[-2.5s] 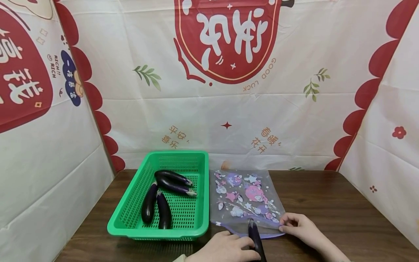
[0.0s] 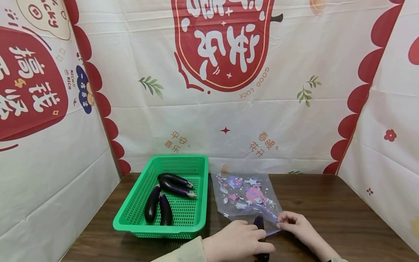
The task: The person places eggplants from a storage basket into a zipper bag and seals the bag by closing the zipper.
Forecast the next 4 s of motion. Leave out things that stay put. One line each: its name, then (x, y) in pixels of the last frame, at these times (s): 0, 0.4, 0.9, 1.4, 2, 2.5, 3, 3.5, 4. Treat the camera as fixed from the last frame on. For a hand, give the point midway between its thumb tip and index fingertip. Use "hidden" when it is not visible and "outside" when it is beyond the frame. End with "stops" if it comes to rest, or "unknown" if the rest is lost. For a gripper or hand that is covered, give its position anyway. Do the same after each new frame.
dark purple eggplant: (261, 235) (260, 235) (260, 227) (267, 224) (263, 221) (258, 222) (264, 225) (267, 220) (267, 218)
left hand: (270, 254) (269, 250) (269, 241) (276, 234) (274, 232) (262, 219) (274, 228) (273, 217) (275, 217)

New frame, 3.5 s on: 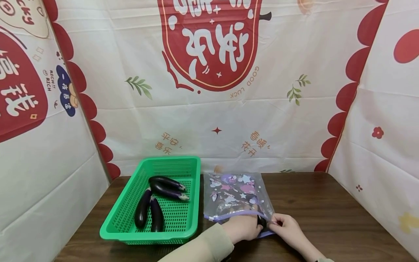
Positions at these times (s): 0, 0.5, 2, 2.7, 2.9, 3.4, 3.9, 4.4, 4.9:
left hand: (266, 217) (268, 217) (239, 232) (195, 178) (188, 176) (178, 183) stops

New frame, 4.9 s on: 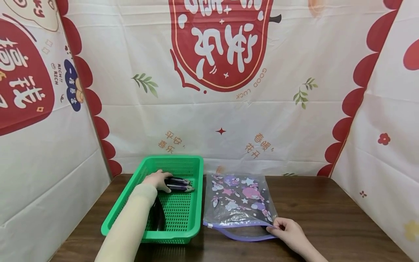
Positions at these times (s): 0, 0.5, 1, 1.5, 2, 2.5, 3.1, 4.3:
dark purple eggplant: (173, 180) (174, 180) (173, 180) (173, 180) (172, 180) (171, 177) (171, 176) (167, 171)
left hand: (177, 182) (178, 183) (178, 184) (177, 184) (177, 185) (176, 180) (176, 175) (173, 168)

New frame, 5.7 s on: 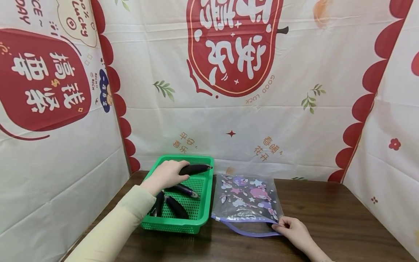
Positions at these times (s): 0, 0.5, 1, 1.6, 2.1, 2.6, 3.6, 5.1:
dark purple eggplant: (191, 170) (210, 181) (227, 199) (243, 223) (245, 227) (244, 227) (246, 224) (245, 222)
left hand: (197, 170) (215, 182) (233, 199) (249, 222) (250, 228) (249, 228) (247, 228) (257, 242)

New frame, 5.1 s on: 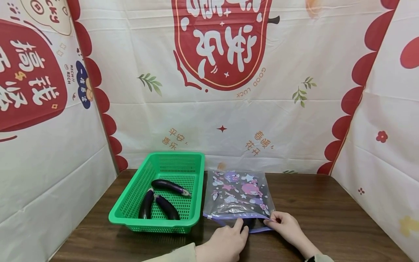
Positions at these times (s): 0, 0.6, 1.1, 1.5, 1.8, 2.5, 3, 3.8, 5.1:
dark purple eggplant: (237, 221) (237, 218) (238, 219) (238, 217) (237, 215) (238, 211) (239, 210) (239, 208) (242, 207)
left hand: (250, 240) (255, 235) (255, 238) (256, 239) (256, 236) (258, 230) (261, 226) (256, 222) (257, 220)

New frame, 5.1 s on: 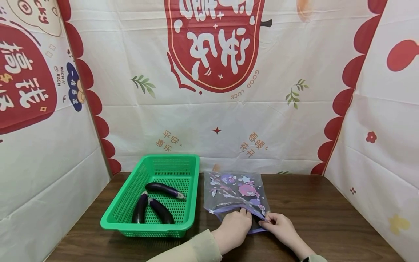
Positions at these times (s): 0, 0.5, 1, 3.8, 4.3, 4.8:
dark purple eggplant: (237, 209) (241, 214) stops
left hand: (253, 222) (253, 232) (256, 249) unknown

